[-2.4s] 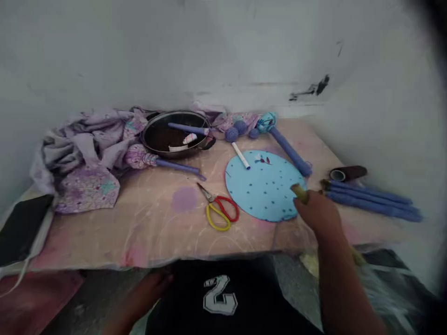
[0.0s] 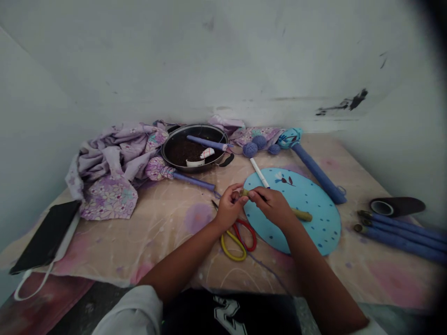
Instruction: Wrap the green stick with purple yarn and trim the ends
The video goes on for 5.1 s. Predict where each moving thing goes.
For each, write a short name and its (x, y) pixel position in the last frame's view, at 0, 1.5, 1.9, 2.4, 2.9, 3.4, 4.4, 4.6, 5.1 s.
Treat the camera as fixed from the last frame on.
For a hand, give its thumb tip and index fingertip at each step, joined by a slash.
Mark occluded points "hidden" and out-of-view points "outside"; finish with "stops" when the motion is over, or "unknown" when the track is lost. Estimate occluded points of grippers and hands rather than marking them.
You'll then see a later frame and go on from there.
green stick: (274, 204) (255, 211) (270, 241) (269, 254) (266, 244) (272, 255) (271, 242) (264, 241) (272, 243)
purple yarn strand: (260, 262) (257, 263) (244, 241) (245, 250) (247, 252) (245, 250) (250, 257) stops
left hand: (248, 197)/(243, 185) (244, 195)/(241, 191) (243, 197)/(245, 193) (245, 201)/(246, 204) (246, 197)/(241, 203) (245, 201)/(252, 198) (245, 197)/(243, 202) stops
right hand: (250, 193)/(250, 201) (248, 211)/(242, 190) (251, 212)/(246, 191) (256, 213)/(258, 233) (248, 219)/(249, 194) (262, 214)/(264, 231) (258, 210)/(247, 197) (252, 210)/(253, 190) (257, 210)/(249, 197)

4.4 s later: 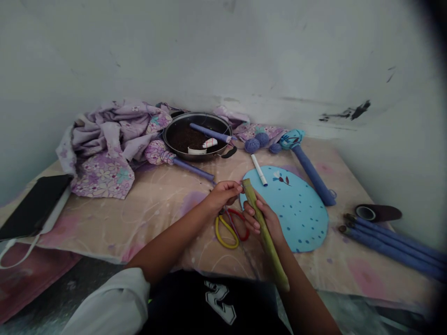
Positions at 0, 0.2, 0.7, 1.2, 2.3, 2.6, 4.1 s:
green stick: (264, 232) (257, 231) (265, 233) (266, 233) (256, 235) (257, 232) (262, 237)
right hand: (255, 202)/(246, 189) (250, 202)/(252, 184) (254, 202)/(247, 189) (255, 202)/(248, 191) (240, 202)/(243, 193) (245, 186)/(247, 192) unknown

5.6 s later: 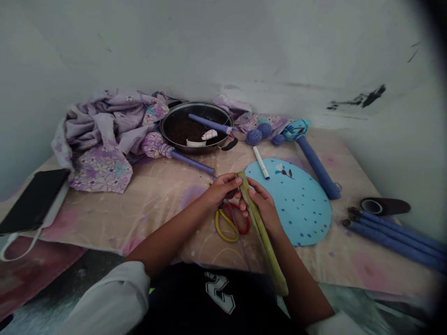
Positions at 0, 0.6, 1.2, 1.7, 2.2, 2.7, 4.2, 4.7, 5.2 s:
green stick: (261, 230) (247, 221) (247, 213) (246, 212) (246, 211) (244, 212) (244, 206) (241, 181) (242, 179)
purple yarn strand: (241, 242) (238, 241) (236, 240) (233, 240) (229, 239) (227, 238) (219, 231) (209, 223) (210, 224)
left hand: (243, 180)/(240, 187) (241, 176)/(236, 182) (240, 175)/(241, 174) (238, 173)/(234, 178) (239, 173)/(235, 177) (238, 173)/(236, 177) (231, 168)/(226, 173) (214, 156)/(214, 160) (218, 159)/(219, 164)
right hand: (247, 190)/(243, 178) (238, 194)/(243, 177) (237, 195)/(244, 180) (240, 193)/(246, 182) (241, 191)/(246, 186) (239, 193)/(245, 184) (241, 192)/(239, 186) (259, 203)/(264, 195) (267, 204)/(273, 196)

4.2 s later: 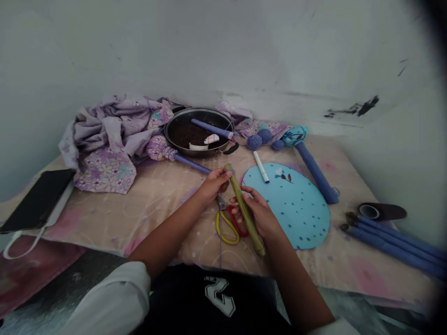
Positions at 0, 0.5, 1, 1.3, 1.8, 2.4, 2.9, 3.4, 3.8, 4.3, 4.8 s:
green stick: (244, 208) (242, 184) (243, 182) (242, 183) (244, 183) (245, 186) (245, 188) (242, 187) (247, 204) (244, 217) (247, 221)
purple yarn strand: (221, 233) (211, 224) (212, 225) (211, 225) (209, 224) (207, 225) (206, 227) (207, 227) (210, 229) (210, 231) (211, 233)
left hand: (233, 171)/(228, 176) (216, 159)/(216, 163) (220, 163)/(221, 168) (222, 164)/(222, 167) (225, 167)/(221, 163) (228, 173)/(220, 157) (228, 175)/(220, 158) (227, 169)/(222, 173) (240, 180)/(236, 186) (239, 180)/(237, 188) (241, 181)/(238, 189)
right hand: (242, 195)/(240, 189) (260, 205)/(264, 198) (267, 206)/(273, 199) (270, 202)/(266, 202) (278, 198)/(266, 208) (275, 201)/(269, 206) (267, 205)/(268, 200) (270, 206)/(269, 209) (243, 188)/(241, 190) (241, 187)/(235, 197) (242, 184)/(237, 199)

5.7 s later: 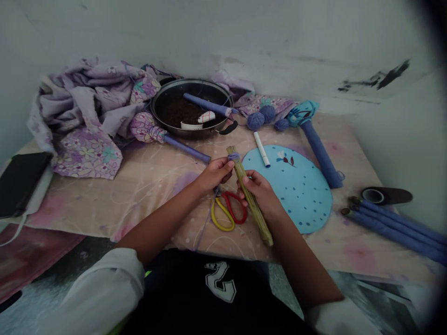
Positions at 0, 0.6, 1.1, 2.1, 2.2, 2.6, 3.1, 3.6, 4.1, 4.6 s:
green stick: (249, 194) (245, 192) (241, 185) (227, 160) (228, 158) (230, 155) (230, 156) (226, 154) stops
left hand: (236, 161)/(232, 170) (235, 162)/(238, 168) (235, 161)/(231, 168) (218, 144)/(219, 150) (219, 145)/(217, 154) (216, 146)/(211, 157) (219, 150)/(217, 157) (220, 150)/(217, 160) (218, 148)/(213, 162) (218, 148)/(212, 162)
right hand: (245, 176)/(244, 179) (243, 179)/(238, 181) (239, 181)/(239, 177) (242, 183)/(247, 172) (244, 179)/(246, 175) (262, 167)/(263, 167) (265, 160)/(258, 171) (262, 161)/(258, 164) (256, 164)/(258, 159) (255, 161)/(255, 161)

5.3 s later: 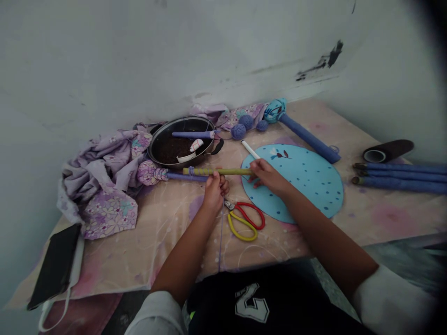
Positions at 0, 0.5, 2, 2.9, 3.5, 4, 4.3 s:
left hand: (217, 169)/(221, 172) (218, 170)/(223, 172) (218, 169)/(222, 183) (221, 170)/(225, 174) (224, 171)/(227, 171) (224, 172)/(227, 173) (226, 172)/(230, 174)
right hand: (249, 165)/(252, 169) (247, 173)/(250, 169) (248, 167)/(250, 177) (247, 169)/(248, 179) (248, 167)/(248, 180) (243, 175)/(244, 174) (246, 167)/(248, 182)

